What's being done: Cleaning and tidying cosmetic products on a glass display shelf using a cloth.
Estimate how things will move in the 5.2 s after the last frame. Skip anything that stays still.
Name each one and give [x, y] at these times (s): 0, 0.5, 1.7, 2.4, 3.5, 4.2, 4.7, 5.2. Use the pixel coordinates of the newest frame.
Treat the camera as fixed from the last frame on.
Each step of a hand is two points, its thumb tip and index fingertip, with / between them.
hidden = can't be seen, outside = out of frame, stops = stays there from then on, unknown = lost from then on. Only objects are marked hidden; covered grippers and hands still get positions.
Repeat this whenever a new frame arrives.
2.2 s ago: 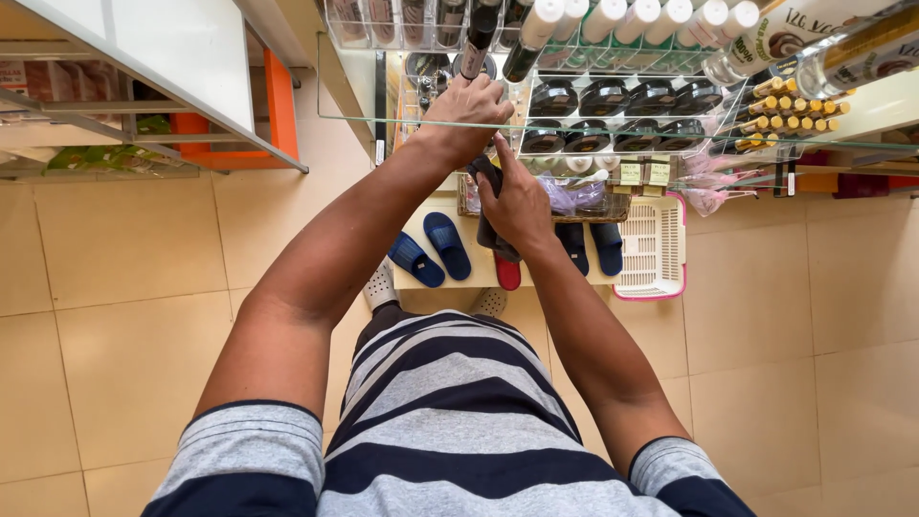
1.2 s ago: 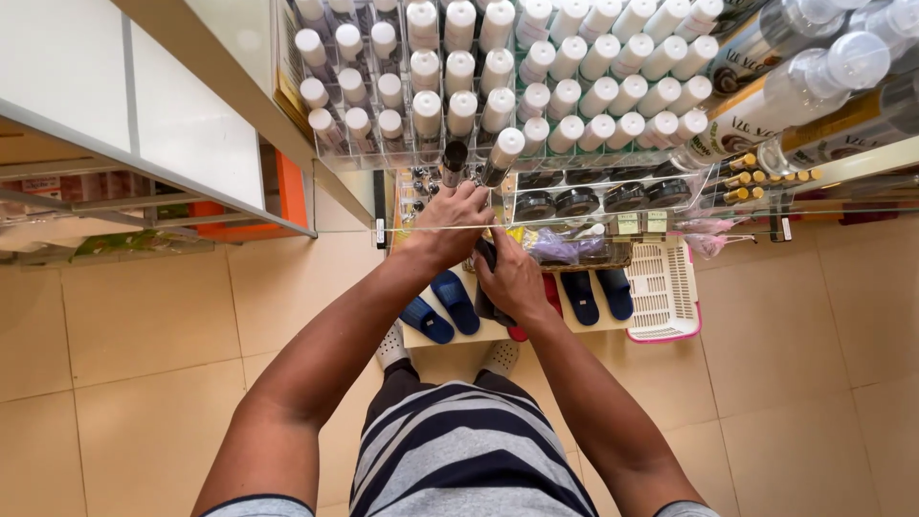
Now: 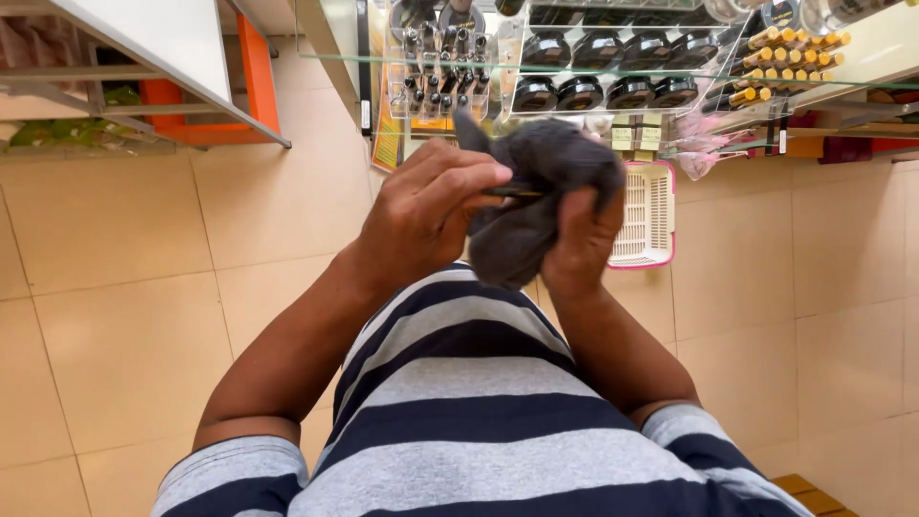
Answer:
dark gray cloth: [534, 187] [575, 177] [483, 181] [486, 186] [485, 188] [485, 158] [479, 172] [492, 180]
black cosmetic pencil: [510, 190] [469, 172] hidden hidden hidden hidden hidden hidden
left hand: [493, 192]/[502, 170] [449, 172]/[453, 173] [466, 93]/[480, 73] [484, 108]/[492, 101] [480, 117]/[493, 91] [423, 98]/[431, 69] [256, 215]/[252, 230] unknown
right hand: [583, 189]/[596, 150] [606, 186]/[625, 155] [475, 138]/[488, 107] [471, 134]/[489, 116] [474, 137]/[492, 121] [483, 137]/[500, 113] [477, 153]/[485, 136] [488, 164]/[501, 149]

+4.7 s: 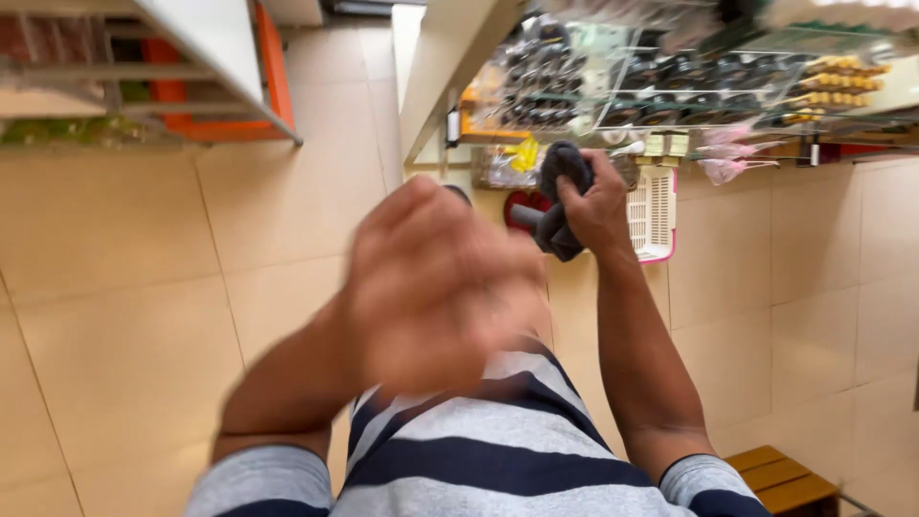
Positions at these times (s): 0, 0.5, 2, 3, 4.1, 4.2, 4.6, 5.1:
dark gray cloth: [560, 194] [566, 201] [536, 220] [538, 224] [566, 204] [567, 210] [560, 214] [562, 186]
round black compact: hidden hidden hidden hidden [553, 199] [552, 205] [532, 208] [507, 211]
right hand: [561, 175]/[570, 158] [567, 186]/[578, 172] [544, 201]/[544, 190] [546, 206]/[546, 193] [602, 211]/[614, 194] [603, 209]/[606, 200] [556, 239]/[569, 213] [592, 187]/[580, 164]

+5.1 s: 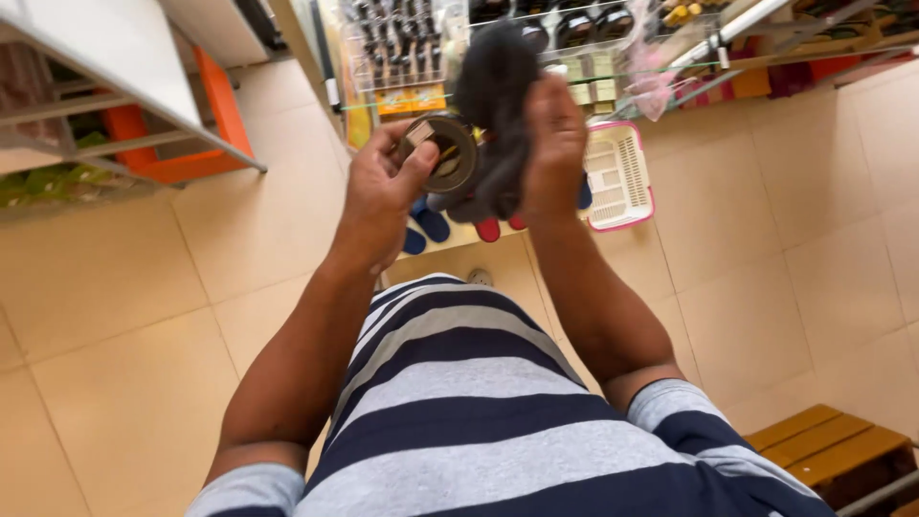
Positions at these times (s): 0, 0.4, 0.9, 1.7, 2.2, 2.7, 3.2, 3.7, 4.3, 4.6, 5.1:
dark gray cloth: [498, 115] [508, 142] [508, 141] [470, 169] [532, 188] [494, 206] [444, 184] [461, 166] [479, 185] [471, 193] [468, 197]
round black compact: [439, 154] [458, 160] [449, 154] [443, 186] [501, 209] [480, 198] [459, 186] [438, 175] outside outside outside
left hand: [430, 150]/[433, 129] [452, 164]/[446, 138] [439, 151]/[450, 132] [420, 157]/[453, 147] [488, 205]/[490, 197] [487, 225]/[476, 221] [440, 203]/[434, 205] [435, 184]/[432, 176] outside outside outside
right hand: [528, 104]/[513, 87] [548, 117]/[524, 101] [530, 115]/[511, 95] [480, 190]/[479, 157] [548, 177]/[545, 169] [514, 214]/[513, 188] [459, 190]/[464, 159] [463, 156]/[469, 134] [489, 170]/[495, 152] [477, 181]/[479, 164] [471, 184]/[474, 167]

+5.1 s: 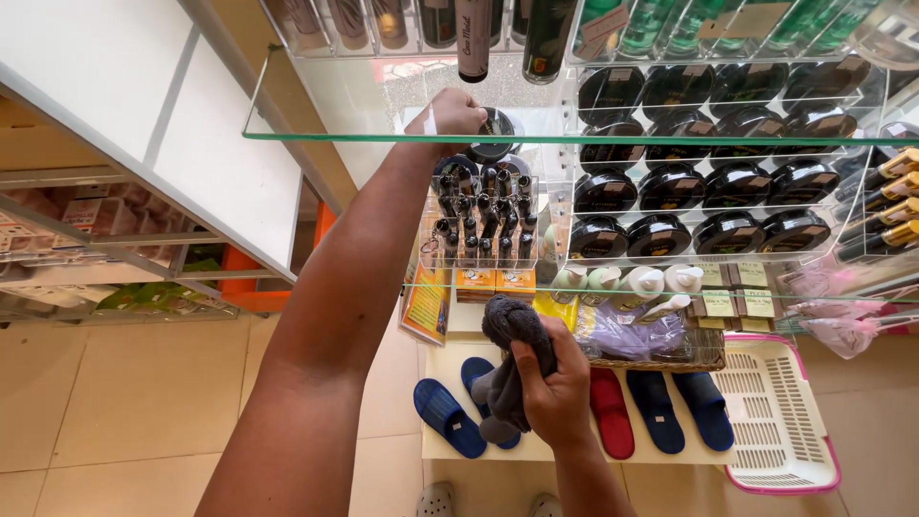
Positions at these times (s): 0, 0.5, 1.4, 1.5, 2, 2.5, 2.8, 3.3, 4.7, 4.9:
dark gray cloth: [511, 359] [513, 357] [479, 296] [479, 295] [479, 283] [488, 283] [490, 284] [499, 293] [410, 331] [404, 319]
round black compact: [488, 135] [505, 147] hidden hidden hidden hidden hidden hidden hidden hidden
round black compact: hidden hidden hidden hidden [449, 150] [451, 141] [450, 131] [449, 106] [430, 376] [434, 380]
left hand: [488, 113]/[484, 126] [509, 133]/[500, 141] [456, 135]/[452, 122] [456, 141]/[450, 128] [445, 141]/[436, 134] [474, 138]/[452, 131] [474, 120]/[456, 118] [453, 78]/[445, 83] [420, 367]/[446, 345] [413, 356]/[440, 332]
right hand: [517, 342]/[524, 322] [517, 339]/[524, 317] [494, 261]/[497, 243] [493, 247]/[499, 210] [466, 225]/[467, 180] [484, 231]/[484, 191] [482, 239]/[479, 204] [490, 250]/[486, 214] [435, 358]/[430, 308] [452, 340]/[457, 292]

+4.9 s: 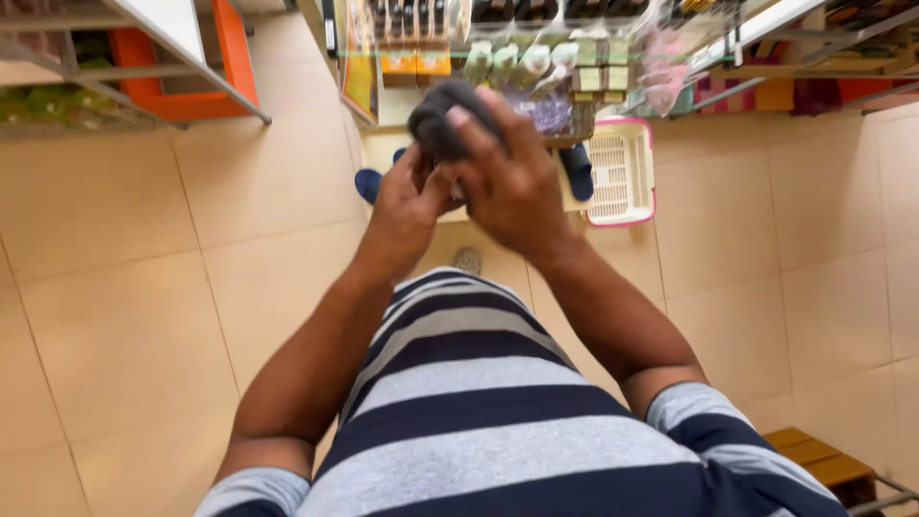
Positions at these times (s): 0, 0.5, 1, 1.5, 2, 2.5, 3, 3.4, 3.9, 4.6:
dark gray cloth: [445, 122] [461, 128] [471, 140] [461, 160] [491, 163] [460, 136] [463, 156] [456, 153] [452, 145] [454, 143]
round black compact: [452, 178] [454, 186] [456, 193] [456, 202] [456, 210] [389, 26] outside hidden hidden hidden
left hand: [443, 157]/[454, 137] [445, 138]/[463, 114] [445, 153]/[479, 144] [458, 170]/[489, 169] [436, 176]/[465, 174] [399, 21]/outside outside outside outside outside
right hand: [486, 136]/[491, 95] [495, 142]/[494, 104] [483, 140]/[483, 118] [496, 151]/[491, 127] [504, 155]/[502, 140] [483, 100]/[474, 90] [484, 122]/[471, 111] [479, 123]/[466, 116] [472, 114]/[458, 107] [475, 109]/[461, 100]

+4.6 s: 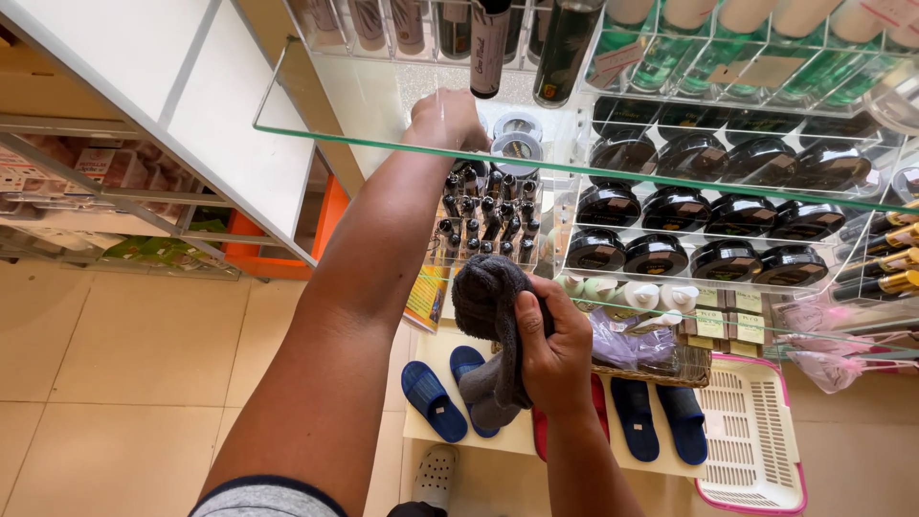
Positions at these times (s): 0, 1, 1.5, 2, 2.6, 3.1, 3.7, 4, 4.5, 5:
dark gray cloth: [491, 327] [496, 319] [498, 318] [507, 301] [519, 271] [533, 281] [594, 417] [506, 374] [491, 322] [464, 288]
round black compact: hidden hidden hidden hidden hidden hidden [505, 312] [488, 317] [457, 325] [442, 308]
left hand: [479, 150]/[463, 122] [552, 155]/[540, 139] [493, 105]/[484, 99] [502, 124]/[485, 113] [530, 153]/[522, 121] [533, 130]/[518, 113] [498, 303]/[522, 270] [477, 341]/[525, 321] [438, 320]/[459, 279] [426, 312]/[431, 288]
right hand: [522, 295]/[510, 281] [527, 291]/[514, 278] [529, 290]/[516, 275] [546, 262]/[535, 248] [538, 205]/[535, 170] [557, 215]/[555, 188] [624, 390]/[628, 352] [509, 417]/[535, 348] [509, 313]/[512, 301] [480, 266]/[488, 242]

